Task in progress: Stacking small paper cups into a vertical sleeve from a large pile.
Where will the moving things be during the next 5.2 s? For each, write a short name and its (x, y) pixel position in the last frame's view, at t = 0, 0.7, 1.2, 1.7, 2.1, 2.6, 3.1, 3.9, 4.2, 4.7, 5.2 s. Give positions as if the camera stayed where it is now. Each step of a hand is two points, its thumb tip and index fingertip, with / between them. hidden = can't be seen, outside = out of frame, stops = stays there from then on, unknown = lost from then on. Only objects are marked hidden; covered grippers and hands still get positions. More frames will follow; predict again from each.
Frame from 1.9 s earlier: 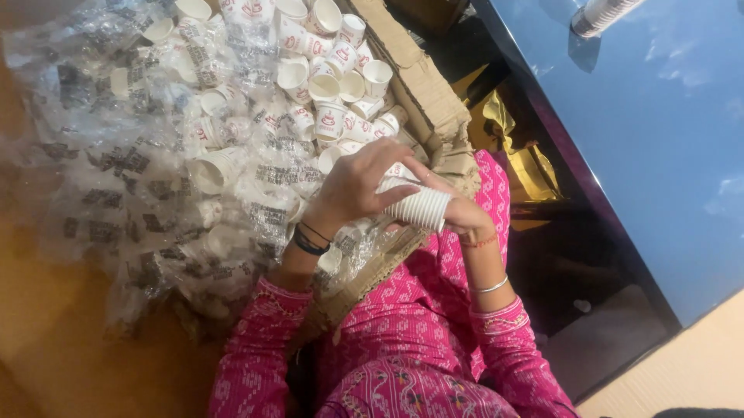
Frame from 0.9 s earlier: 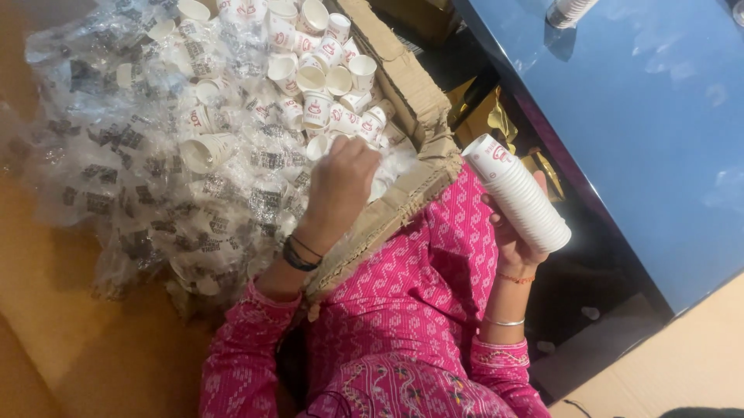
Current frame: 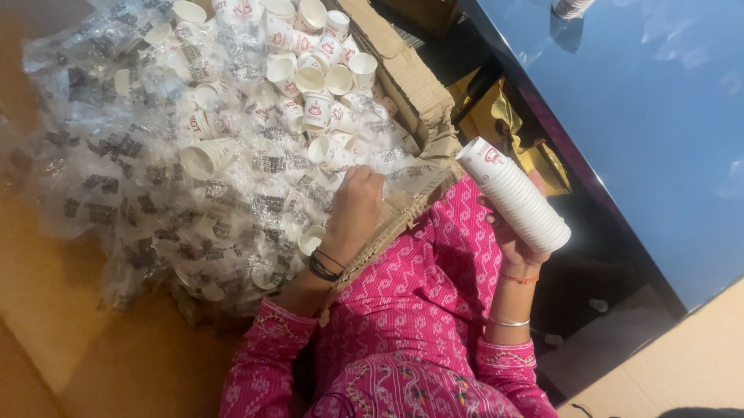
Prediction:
stack of white paper cups: (513, 195) (448, 204) (425, 220) (428, 223) (429, 225) (439, 202) (423, 200) (394, 200) (414, 196) (409, 189) (416, 185)
clear plastic sleeve: (398, 176) (392, 158) (391, 154) (394, 156) (386, 156) (378, 155) (389, 170) (402, 204) (416, 198) (409, 191) (416, 185)
left hand: (381, 188)/(381, 180) (378, 172)/(381, 165) (373, 169)/(382, 153) (379, 176)/(389, 167) (383, 184)/(392, 177) (368, 173)/(370, 169) (409, 202)/(415, 206) (448, 270)/(441, 275) (450, 261)/(442, 244) (406, 215)/(410, 196) (424, 233)/(429, 202)
right hand: (561, 211)/(528, 167) (475, 204)/(453, 181) (443, 251)/(426, 209) (435, 253)/(432, 203) (447, 250)/(432, 210) (463, 213)/(445, 190) (451, 223)/(455, 208) (423, 214)/(439, 181) (457, 220)/(468, 209) (433, 240)/(432, 230) (435, 222)/(446, 197)

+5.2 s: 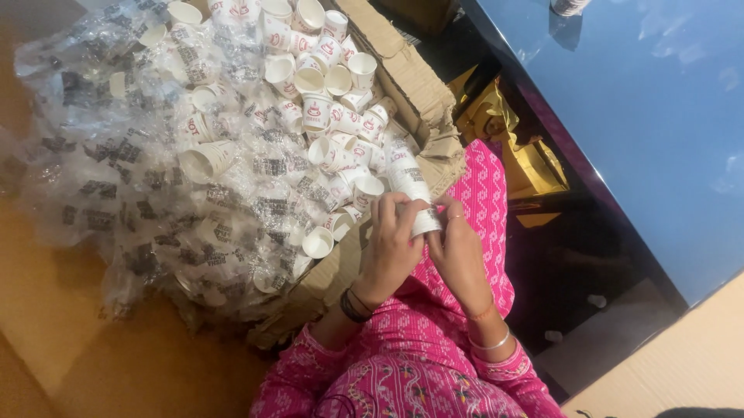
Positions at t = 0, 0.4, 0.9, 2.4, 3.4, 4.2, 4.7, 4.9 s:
stack of white paper cups: (410, 188) (441, 192) (681, 33) (614, 1) stops
clear plastic sleeve: (410, 188) (441, 190) (681, 33) (614, 1) stops
cardboard box of cups and sleeves: (281, 150) (281, 150) (283, 156) (275, 151) (264, 151) stops
few nested paper cups: hidden hidden hidden hidden (363, 143) (413, 172) (429, 176) (413, 178)
left hand: (420, 236)/(424, 205) (436, 235)/(428, 224) (427, 223)/(416, 202) (189, 206)/(166, 198) (360, 204)/(326, 183) (397, 193)/(400, 154) (403, 196)/(399, 161) (403, 196)/(401, 162)
right hand: (431, 225)/(441, 199) (431, 236)/(432, 193) (632, 57)/(712, 29) (429, 111)/(453, 82) (372, 138)/(370, 129) (437, 164)/(422, 147) (453, 167)/(443, 151) (433, 167)/(422, 155)

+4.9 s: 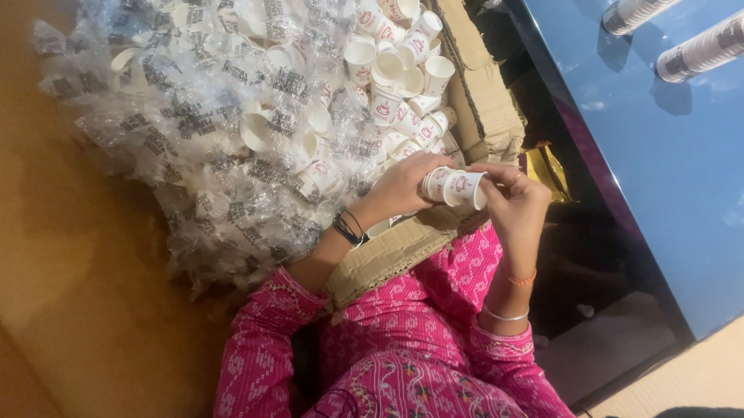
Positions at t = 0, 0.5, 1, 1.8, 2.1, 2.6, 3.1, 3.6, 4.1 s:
stack of white paper cups: (434, 185) (437, 178) (413, 151) (417, 158) (414, 156) (422, 164) (411, 149) (395, 143) (394, 143)
left hand: (444, 202)/(452, 169) (446, 196)/(453, 154) (437, 167)/(422, 130) (439, 168)/(433, 133) (434, 165)/(426, 137) (440, 184)/(435, 122) (428, 168)/(408, 99) (425, 154)/(397, 131) (416, 149)/(402, 126)
right hand: (488, 182)/(480, 168) (462, 165)/(464, 157) (468, 173)/(471, 164) (418, 175)/(430, 172) (424, 185)/(435, 175) (442, 152)/(448, 126) (444, 159)/(435, 150) (412, 182)/(421, 182) (408, 175)/(411, 173)

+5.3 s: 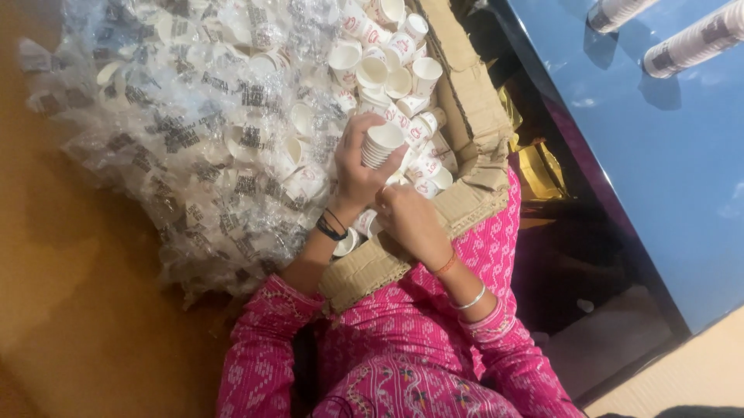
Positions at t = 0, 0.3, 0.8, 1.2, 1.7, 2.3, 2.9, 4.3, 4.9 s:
stack of white paper cups: (381, 144) (378, 147) (416, 179) (417, 166) (392, 138) (401, 146) (397, 143) (418, 163) (375, 123)
left hand: (402, 148)/(380, 121) (401, 150)/(382, 124) (425, 205)/(429, 153) (429, 189)/(438, 147) (407, 151)/(400, 110) (417, 163)/(417, 123) (418, 159)/(408, 101) (428, 186)/(434, 121) (389, 138)/(372, 86)
right hand: (377, 210)/(383, 204) (450, 167)/(447, 155) (448, 160)/(441, 152) (439, 172)/(438, 139) (428, 178)/(419, 164) (444, 134)/(436, 113) (438, 130)/(429, 131) (447, 146)/(439, 138) (419, 138)/(424, 119)

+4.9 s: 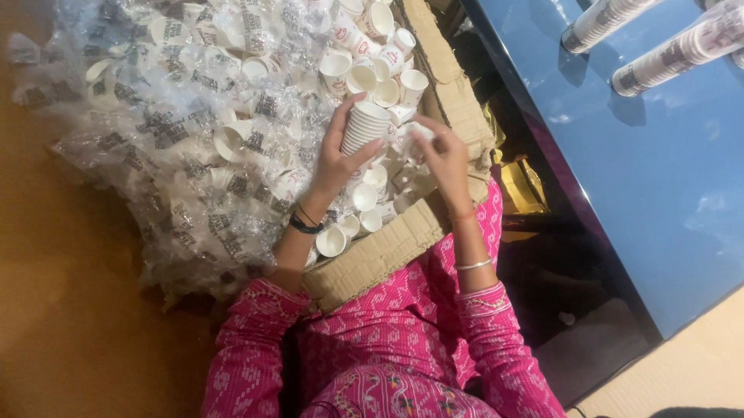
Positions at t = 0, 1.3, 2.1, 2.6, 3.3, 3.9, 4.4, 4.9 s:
stack of white paper cups: (365, 129) (398, 156) (401, 160) (407, 159) (417, 165) (414, 167) (382, 137) (381, 138)
left hand: (379, 144)/(362, 93) (407, 187)/(406, 118) (407, 185)/(413, 126) (414, 185)/(421, 129) (417, 196)/(409, 115) (416, 196)/(418, 124) (395, 173)/(392, 123) (392, 173)/(388, 120)
right hand: (408, 144)/(413, 126) (430, 161)/(424, 144) (450, 136)/(443, 126) (434, 138)/(429, 129) (466, 142)/(459, 133) (462, 137)/(456, 127) (400, 183)/(403, 172) (448, 142)/(449, 134)

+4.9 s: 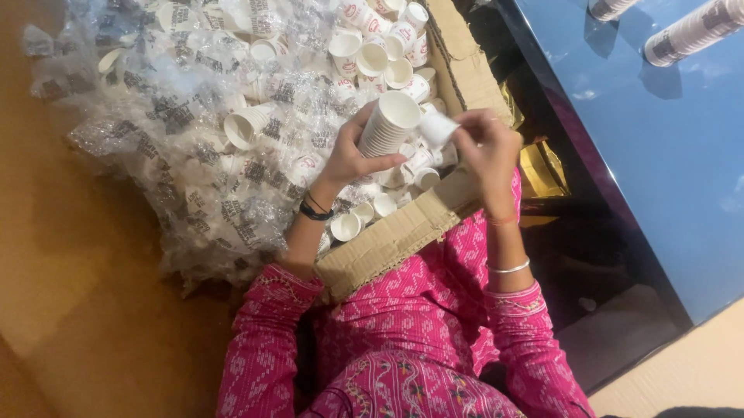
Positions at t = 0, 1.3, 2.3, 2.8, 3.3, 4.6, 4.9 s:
stack of white paper cups: (388, 124) (400, 129) (441, 199) (523, 182) (554, 188) (499, 216) (476, 202)
clear plastic sleeve: hidden hidden hidden (393, 113) (425, 140) (425, 135) (429, 134)
left hand: (400, 160)/(395, 105) (407, 167)/(410, 115) (445, 223)/(461, 146) (376, 125)/(372, 120) (458, 195)/(448, 146) (423, 143)/(416, 144) (431, 143)/(418, 143)
right hand: (457, 127)/(459, 118) (467, 118)/(460, 108) (460, 206)/(437, 161) (557, 188)/(531, 148) (589, 207)/(573, 164) (540, 236)/(519, 198) (509, 214)/(485, 182)

